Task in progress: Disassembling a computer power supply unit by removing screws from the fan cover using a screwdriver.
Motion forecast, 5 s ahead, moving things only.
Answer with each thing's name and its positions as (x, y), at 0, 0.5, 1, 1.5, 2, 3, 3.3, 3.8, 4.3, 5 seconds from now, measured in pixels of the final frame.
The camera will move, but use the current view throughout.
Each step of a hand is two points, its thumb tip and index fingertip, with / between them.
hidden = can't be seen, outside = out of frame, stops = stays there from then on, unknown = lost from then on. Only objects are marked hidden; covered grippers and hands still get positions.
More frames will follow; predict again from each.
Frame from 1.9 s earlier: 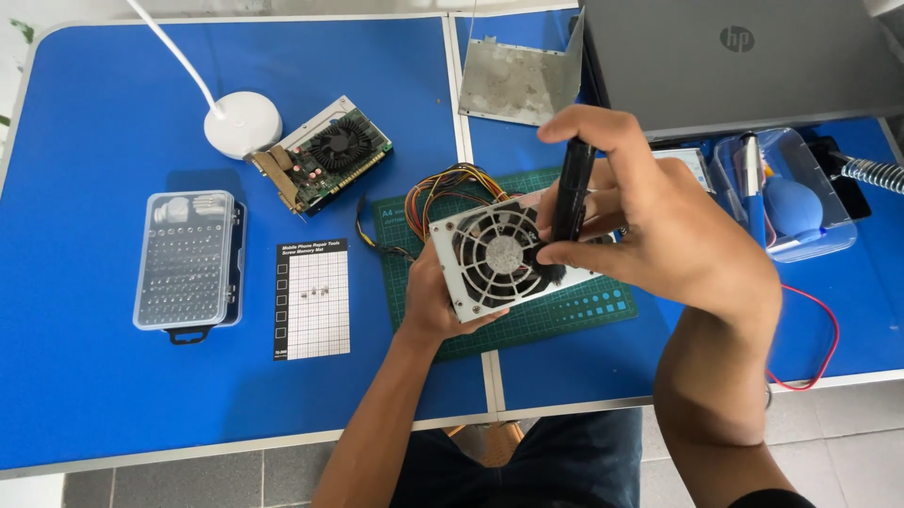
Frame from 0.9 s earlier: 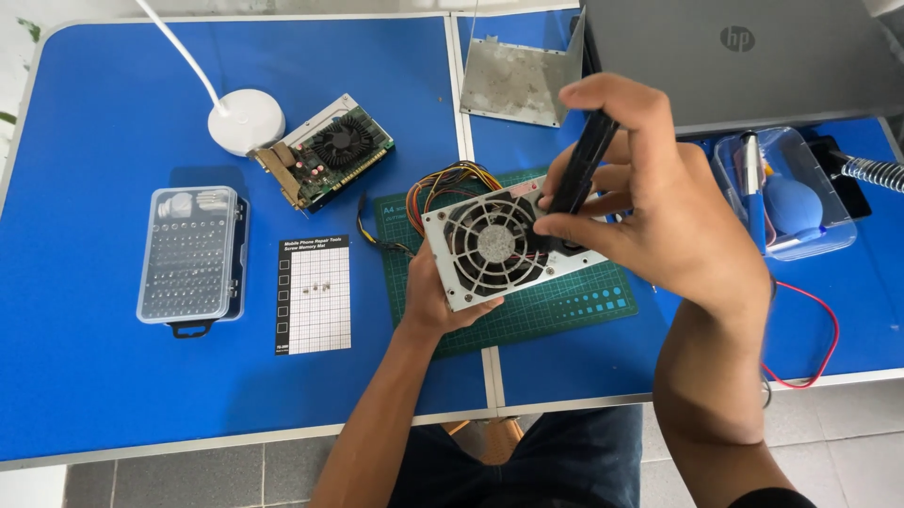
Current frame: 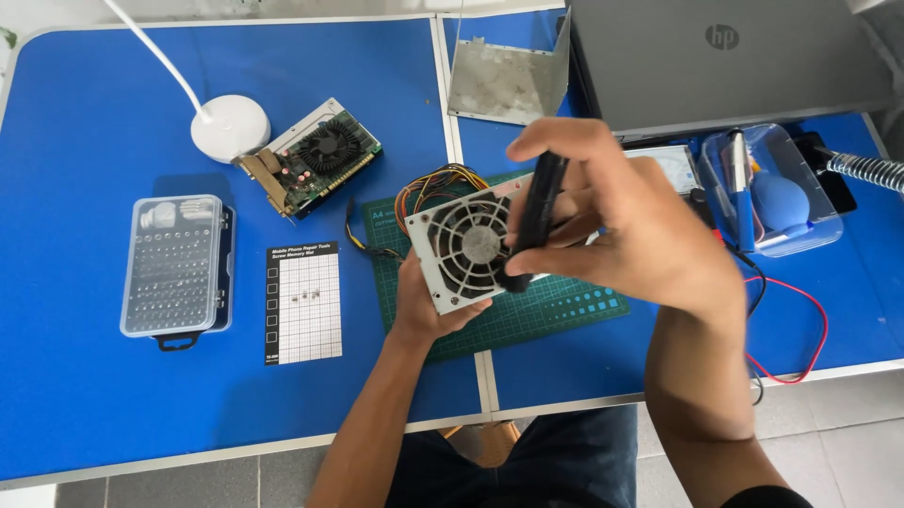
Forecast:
silver power supply unit: (494, 238) (498, 249) (510, 244) (509, 250) (503, 249) (492, 206) (499, 210) stops
black cleaning brush: (535, 214) (495, 195) (604, 145) (611, 143) (564, 140) (598, 94) (590, 108) (624, 91) (595, 111) (577, 126)
left hand: (488, 296)/(466, 235) (493, 300)/(472, 241) (493, 301)/(477, 248) (490, 307)/(458, 223) (480, 294)/(472, 235) (478, 259)/(462, 200) (482, 260)/(472, 206) (487, 261)/(474, 209) stops
right hand: (511, 273)/(522, 156) (466, 232)/(497, 142) (558, 187)/(622, 79) (564, 190)/(590, 98) (544, 192)/(530, 126) (575, 130)/(621, 1) (573, 138)/(603, 25) (602, 117)/outside (574, 147)/(618, 20) (558, 166)/(585, 45)

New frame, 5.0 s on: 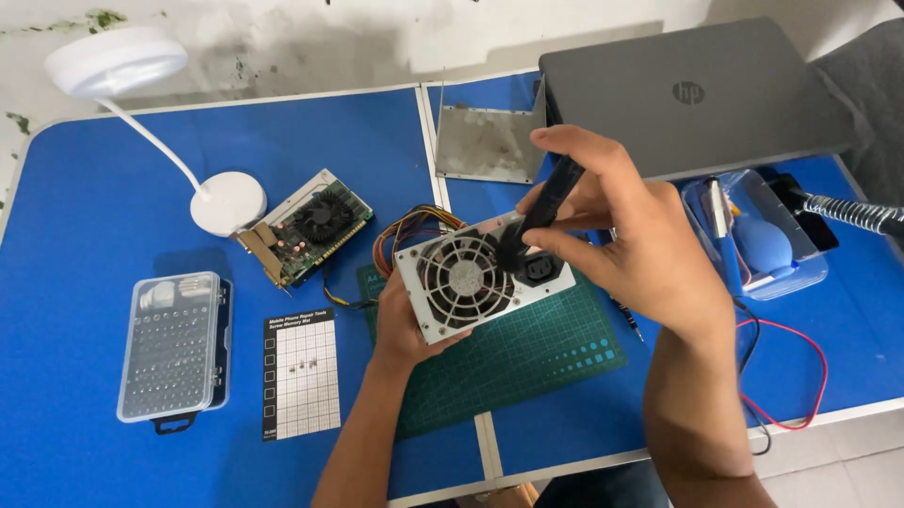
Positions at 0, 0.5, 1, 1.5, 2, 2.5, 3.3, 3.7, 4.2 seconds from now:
black cleaning brush: (542, 209) (540, 207) (534, 203) (529, 206) (526, 222) (520, 236) (480, 266) (474, 236) (541, 227)
right hand: (529, 242)/(541, 142) (527, 237)/(536, 136) (519, 232)/(540, 137) (509, 232)/(531, 141) (506, 251)/(518, 161) (503, 267)/(503, 169) (469, 297)/(478, 216) (460, 255)/(487, 196) (526, 246)/(533, 181)

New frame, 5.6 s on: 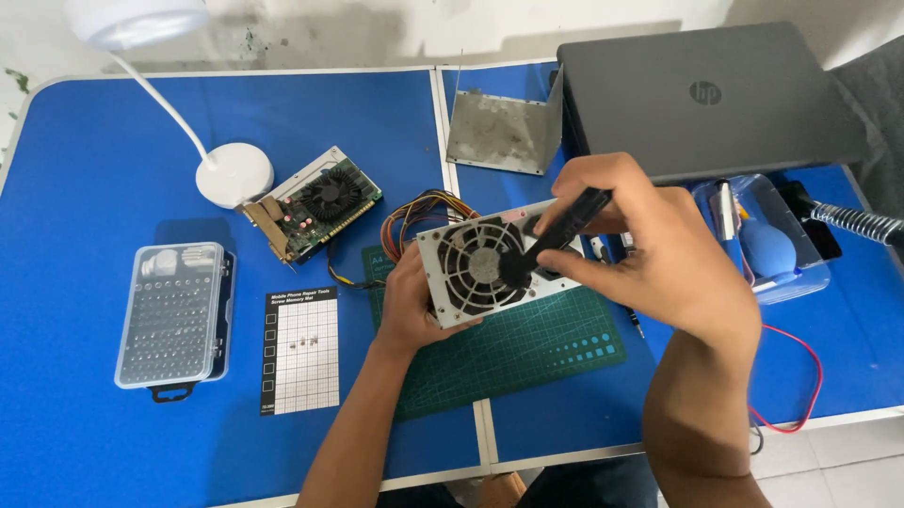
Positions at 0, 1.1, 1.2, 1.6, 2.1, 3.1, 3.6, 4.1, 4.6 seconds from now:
black cleaning brush: (559, 233) (529, 249) (522, 249) (527, 240) (553, 220) (543, 226) stops
right hand: (541, 258)/(558, 191) (514, 281)/(525, 213) (507, 275)/(520, 209) (507, 269)/(529, 197) (531, 244)/(564, 183) (528, 251)/(552, 181) (534, 249)/(561, 173) (531, 250)/(554, 180) (531, 250)/(556, 180)

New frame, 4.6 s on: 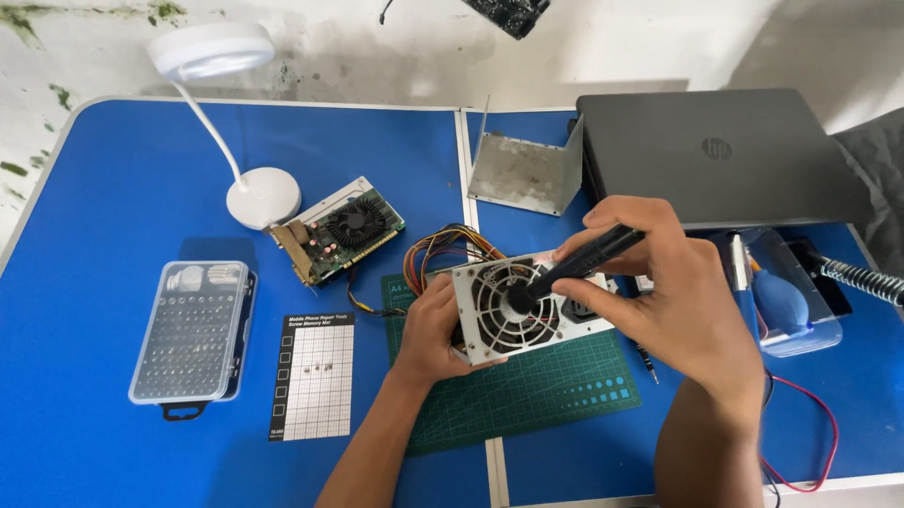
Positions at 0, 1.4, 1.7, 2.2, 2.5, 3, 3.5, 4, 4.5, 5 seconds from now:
right hand: (561, 285)/(590, 220) (566, 289)/(586, 228) (567, 289)/(589, 222) (567, 288)/(592, 223) (566, 287)/(589, 223) (568, 290)/(589, 223) (566, 291)/(590, 225) (564, 291)/(585, 229) (557, 295)/(583, 234) (568, 298)/(591, 238)

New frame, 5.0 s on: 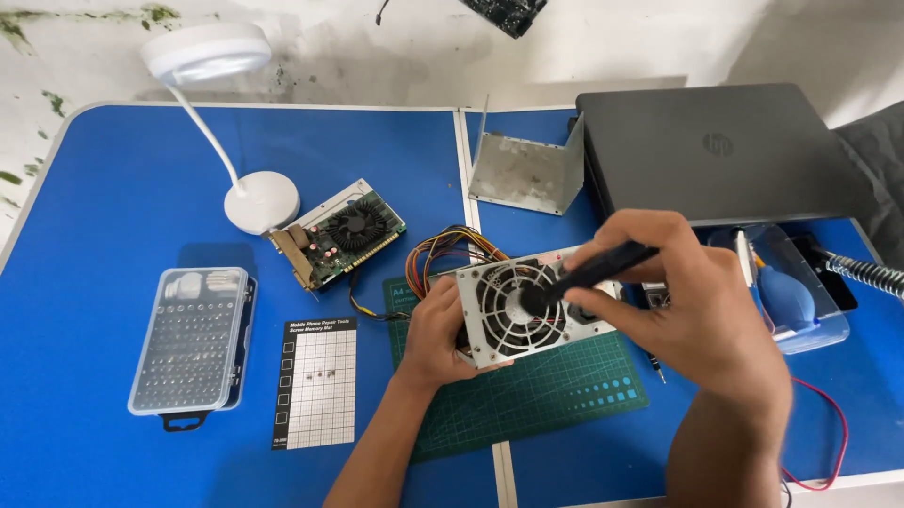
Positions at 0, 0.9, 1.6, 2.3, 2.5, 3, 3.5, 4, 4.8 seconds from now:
black cleaning brush: (590, 272) (579, 275) (587, 263) (581, 265) (574, 269) stops
right hand: (574, 299)/(597, 237) (561, 299)/(591, 235) (572, 286)/(601, 214) (565, 288)/(588, 212) (560, 294)/(579, 219) (557, 292)/(577, 214) (559, 289)/(577, 211) (558, 290)/(576, 216) (556, 292)/(579, 221)

